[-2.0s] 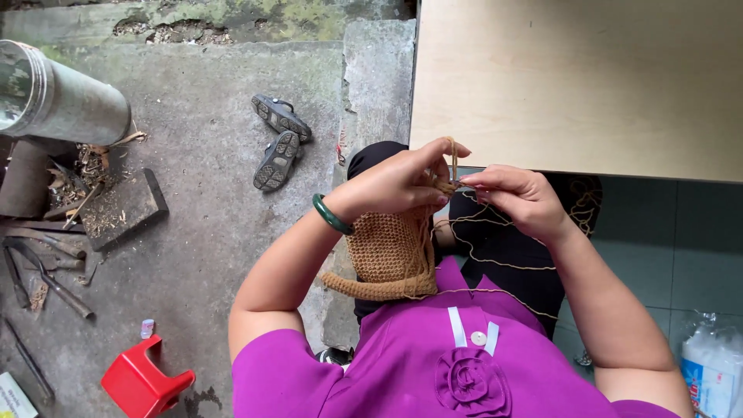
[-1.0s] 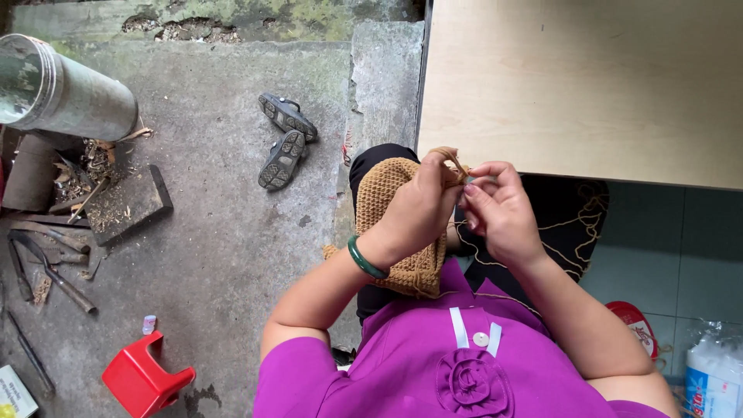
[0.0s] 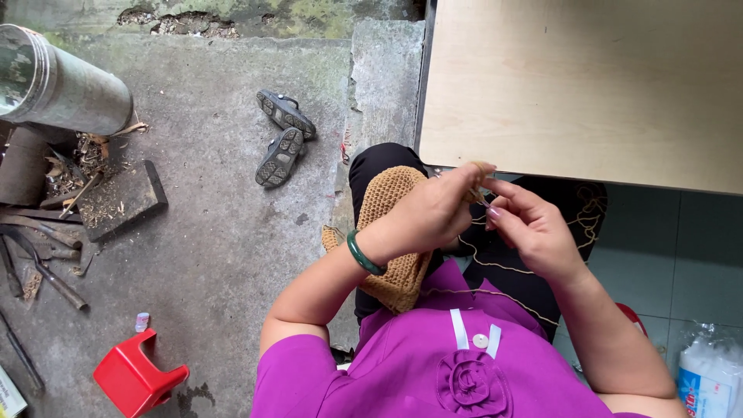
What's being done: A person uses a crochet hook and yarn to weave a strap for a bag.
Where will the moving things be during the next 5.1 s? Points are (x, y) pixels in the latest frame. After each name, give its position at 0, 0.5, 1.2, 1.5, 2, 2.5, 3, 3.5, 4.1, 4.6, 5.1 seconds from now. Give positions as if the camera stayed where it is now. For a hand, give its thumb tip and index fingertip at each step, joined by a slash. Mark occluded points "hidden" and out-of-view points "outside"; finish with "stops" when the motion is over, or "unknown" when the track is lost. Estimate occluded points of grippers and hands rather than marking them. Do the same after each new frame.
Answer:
tan crocheted bag with strap and yarn: (392, 238) (404, 246) (392, 250) (385, 253) (384, 247) (385, 249) (287, 203) (444, 259) (459, 251) (465, 250) (464, 213)
pink-handled crochet hook: (485, 204) (494, 201) (498, 212) (492, 209) (480, 203) (486, 209) (364, 220) (470, 199) (518, 216) (517, 218) (483, 215)
left hand: (461, 205)/(488, 172) (474, 215)/(467, 172) (446, 220)/(476, 184) (440, 215)/(469, 175) (438, 221)/(459, 186) (440, 220)/(458, 185) (312, 226)/(308, 187) (458, 213)/(471, 169) (469, 220)/(480, 185) (479, 219)/(482, 194) (478, 213)/(471, 182)
right hand: (495, 212)/(483, 179) (485, 207)/(488, 186) (524, 218)/(510, 209) (509, 213)/(497, 208) (491, 204)/(484, 199) (504, 219)/(490, 211) (386, 225)/(346, 217) (483, 217)/(469, 198) (533, 216)/(497, 207) (524, 218)/(494, 202) (490, 217)/(491, 200)

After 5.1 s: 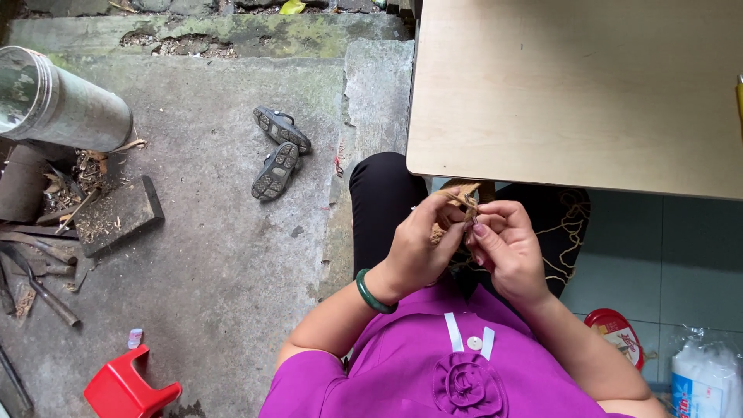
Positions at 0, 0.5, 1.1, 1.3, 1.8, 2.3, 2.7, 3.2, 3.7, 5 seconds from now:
tan crocheted bag with strap and yarn: (455, 221) (478, 226) (495, 263) (490, 256) (468, 251) (453, 256) (446, 257) stops
pink-handled crochet hook: (474, 223) (511, 230) (523, 251) (506, 245) (517, 235) (526, 236) (526, 255) (519, 242) (516, 245) (501, 248)
left hand: (468, 221)/(461, 191) (471, 225)/(468, 192) (478, 252)/(494, 227) (488, 252)/(506, 218) (491, 254)/(501, 195) (473, 258)/(504, 209) (465, 263)/(499, 228) (465, 253)/(499, 224) (458, 247)/(492, 225) (470, 254)/(495, 227)
right hand: (481, 225)/(481, 208) (517, 236)/(499, 228) (538, 263)/(516, 234) (522, 262)/(500, 237) (514, 237)/(522, 218) (543, 241)/(536, 236) (545, 267)/(539, 251) (531, 245)/(532, 241) (537, 247)/(528, 247) (511, 256)/(491, 232)

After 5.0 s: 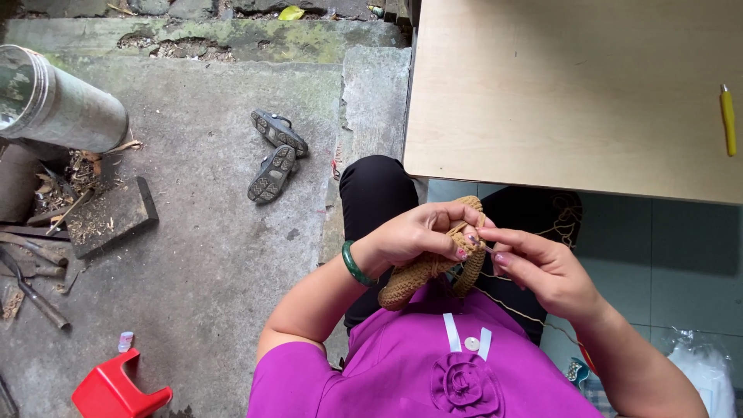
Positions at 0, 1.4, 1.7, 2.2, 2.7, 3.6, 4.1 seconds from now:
tan crocheted bag with strap and yarn: (439, 262) (455, 241) (462, 235) (454, 230) (458, 230) (459, 230) (470, 236)
pink-handled crochet hook: (492, 250) (522, 266) (507, 264) (522, 274) (511, 274) (519, 268) (497, 245)
left hand: (462, 255)/(487, 229) (461, 260)/(477, 235) (465, 261)/(470, 248) (468, 272)/(483, 255) (472, 271)/(484, 255) (462, 266)/(476, 252) (467, 246)/(469, 230)
right hand: (503, 258)/(483, 233) (521, 276)/(489, 247) (522, 281)/(492, 255) (519, 284)/(488, 255) (520, 289)/(492, 266) (512, 277)/(489, 249) (506, 264)/(487, 236)

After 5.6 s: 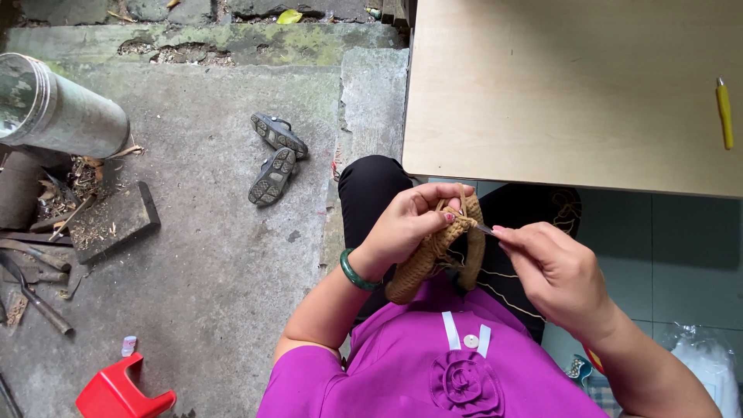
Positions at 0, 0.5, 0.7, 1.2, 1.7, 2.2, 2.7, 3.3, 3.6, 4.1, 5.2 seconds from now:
tan crocheted bag with strap and yarn: (439, 246) (447, 249) (450, 245) (450, 248) (455, 245) (455, 247) (451, 249) (457, 256) (448, 260) (449, 259) (459, 242)
pink-handled crochet hook: (490, 231) (491, 225) (488, 230) (490, 230) (490, 234) (491, 229) (491, 235) (493, 237) (495, 249) (493, 251) (480, 241)
left hand: (453, 217)/(465, 192) (463, 229)/(467, 192) (462, 226)/(466, 186) (461, 225)/(459, 181) (469, 225)/(473, 210) (463, 222)/(464, 206) (456, 224)/(459, 179) (459, 234)/(472, 200) (458, 242)/(478, 210) (458, 246)/(480, 217) (452, 243)/(456, 236)
right hand: (508, 241)/(496, 237) (504, 237)/(491, 232) (497, 243)/(489, 231) (490, 241)/(488, 224) (495, 241)/(483, 227) (493, 243)/(488, 225) (496, 249)/(488, 236) (503, 250)/(489, 227) (532, 272)/(490, 251) (534, 273)/(488, 246) (484, 252)/(483, 239)

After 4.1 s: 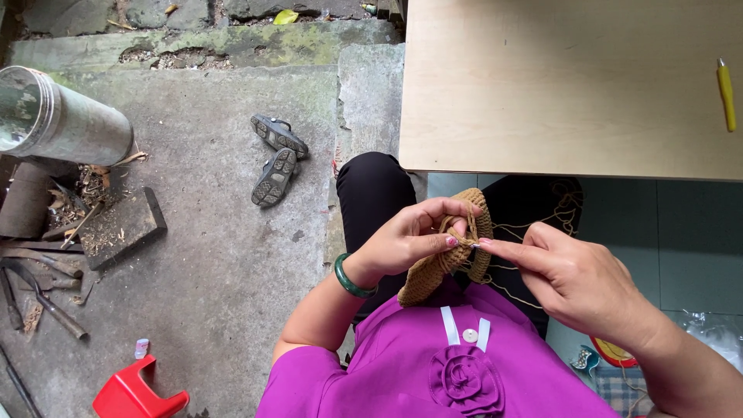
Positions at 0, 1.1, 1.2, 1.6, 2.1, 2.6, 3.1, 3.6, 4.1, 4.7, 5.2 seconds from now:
tan crocheted bag with strap and yarn: (445, 255) (453, 238) (448, 237) (450, 242) (442, 235) (432, 248) (432, 232) (419, 227) (374, 263) (382, 251) (381, 250)
pink-handled crochet hook: (490, 246) (475, 236) (474, 231) (484, 225) (494, 230) (458, 224) (447, 199) (446, 194) (391, 241) (381, 206) (393, 205)
left hand: (453, 242)/(475, 212) (447, 239)/(449, 232) (445, 235)/(438, 216) (454, 231)/(440, 186) (451, 227)/(461, 187) (423, 220)/(452, 190) (406, 194)/(425, 187) (343, 260)/(389, 270) (296, 280)/(306, 254) (367, 216)/(364, 216) (351, 215)/(351, 183)
right hand: (531, 266)/(485, 241) (480, 247)/(478, 235) (476, 246)/(484, 224) (485, 236)/(483, 226) (527, 243)/(505, 233) (475, 239)/(448, 217) (449, 205)/(434, 181) (459, 211)/(432, 192) (430, 270)/(387, 250) (391, 214)/(365, 199) (407, 215)/(387, 195)

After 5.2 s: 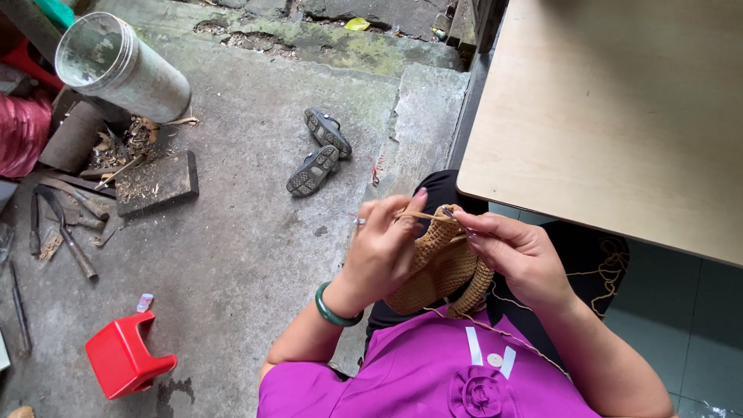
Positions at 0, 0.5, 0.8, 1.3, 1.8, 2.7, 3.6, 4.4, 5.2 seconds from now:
tan crocheted bag with strap and yarn: (439, 265) (442, 272) (446, 277) (448, 278) (440, 278) (463, 275) (460, 280) (491, 264) (468, 276)
pink-handled crochet hook: (461, 224) (479, 231) (495, 239) (505, 247) (508, 268) (533, 275) (503, 252) (519, 267) (524, 283)
left hand: (416, 224)/(427, 194) (461, 239)/(443, 164) (467, 246)/(446, 160) (468, 257)/(463, 166) (461, 259)/(494, 199) (478, 272)/(510, 206) (486, 266)/(469, 175) (507, 272)/(521, 202) (478, 280)/(495, 264)
right hand: (471, 237)/(458, 214) (485, 245)/(489, 202) (493, 248)/(506, 213) (520, 252)/(510, 244) (535, 274)/(521, 265) (547, 294)/(506, 261) (511, 267)/(506, 258) (526, 276)/(517, 245) (543, 295)/(528, 289)

